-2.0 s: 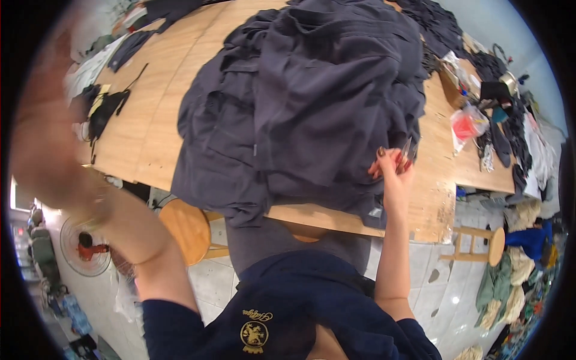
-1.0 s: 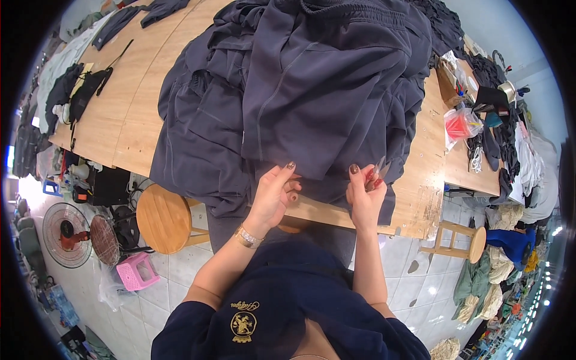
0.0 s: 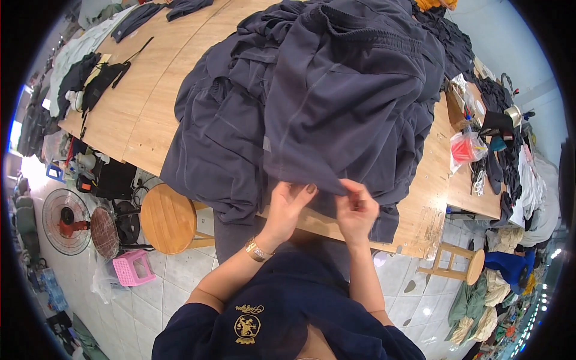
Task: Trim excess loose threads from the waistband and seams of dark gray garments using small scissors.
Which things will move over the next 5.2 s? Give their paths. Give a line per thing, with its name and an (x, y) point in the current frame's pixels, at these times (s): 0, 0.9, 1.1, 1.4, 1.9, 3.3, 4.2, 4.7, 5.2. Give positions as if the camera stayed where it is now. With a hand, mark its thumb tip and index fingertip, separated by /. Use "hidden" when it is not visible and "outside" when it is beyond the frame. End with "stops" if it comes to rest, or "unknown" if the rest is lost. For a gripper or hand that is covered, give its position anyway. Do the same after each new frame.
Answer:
small red-handled thread snips: (356, 203) (373, 175) (336, 171) (354, 142) (342, 88) (354, 168) (328, 162) (344, 157) (327, 163)
dark gray shorts: (337, 103) (351, 87) (350, 81) (345, 78) (345, 85) (327, 109) stops
left hand: (310, 186)/(313, 175) (305, 157)/(297, 149) (303, 158)/(296, 152) (290, 163)/(263, 150) (283, 135)/(304, 135) (292, 142)/(298, 135) (299, 151)/(307, 143) stops
right hand: (337, 191)/(340, 180) (348, 165)/(366, 156) (318, 168)/(328, 148) (327, 145)/(324, 138) (329, 88)/(337, 89) (336, 165)/(344, 159) (323, 169)/(335, 162) (326, 161)/(337, 161) (318, 170)/(336, 167)

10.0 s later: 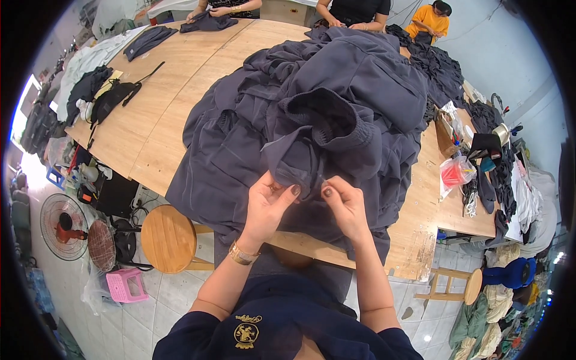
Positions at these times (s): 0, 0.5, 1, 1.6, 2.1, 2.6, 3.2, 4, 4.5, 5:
small red-handled thread snips: (314, 190) (313, 189) (313, 191) (369, 190) (407, 189) (370, 165) (327, 139) (291, 202) (331, 184) (274, 205)
dark gray shorts: (321, 139) (320, 140) (320, 140) (318, 141) (305, 154) (275, 173) (248, 182) (234, 178) (256, 178) (261, 170)
left hand: (298, 190)/(298, 175) (288, 182)/(289, 173) (292, 187)/(292, 173) (285, 182)/(286, 172) (234, 180)/(222, 171) (189, 179)/(181, 177) (216, 169)/(220, 159) (210, 177)/(215, 183) (264, 193)/(247, 171) (241, 202)/(230, 187)
right hand: (317, 193)/(323, 197) (309, 197)/(321, 197) (307, 199)/(319, 197) (335, 181)/(334, 182) (382, 183)/(395, 192) (331, 172)/(351, 172) (309, 140)/(317, 148) (264, 208)/(281, 209) (301, 186)/(313, 197) (276, 201)/(284, 201)

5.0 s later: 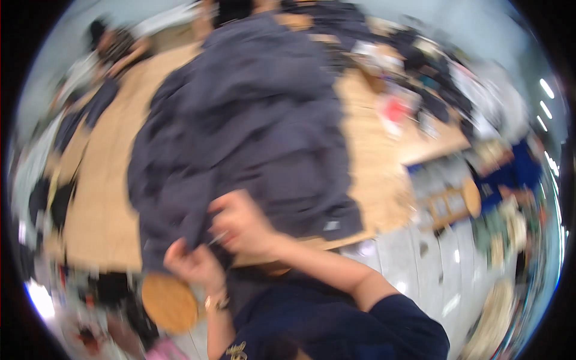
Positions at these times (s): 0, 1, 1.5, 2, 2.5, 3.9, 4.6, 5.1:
small red-handled thread snips: (220, 238) (206, 226) (199, 226) hidden hidden (233, 236) (237, 233) (234, 243)
dark gray shorts: (193, 211) (214, 193) (200, 201) (203, 215) (192, 239) (176, 247) stops
left hand: (196, 248)/(178, 240) (203, 247)/(213, 242) (216, 251)/(216, 239) (251, 241)/(209, 226) (166, 236)/(162, 234) (195, 251)/(194, 243) stops
right hand: (221, 232)/(226, 230) (204, 226)/(211, 223) (202, 227)/(208, 223) (234, 200)/(247, 204) (225, 210)/(246, 212) (225, 247)/(231, 233) (233, 244)/(238, 237) (234, 252)/(239, 242)

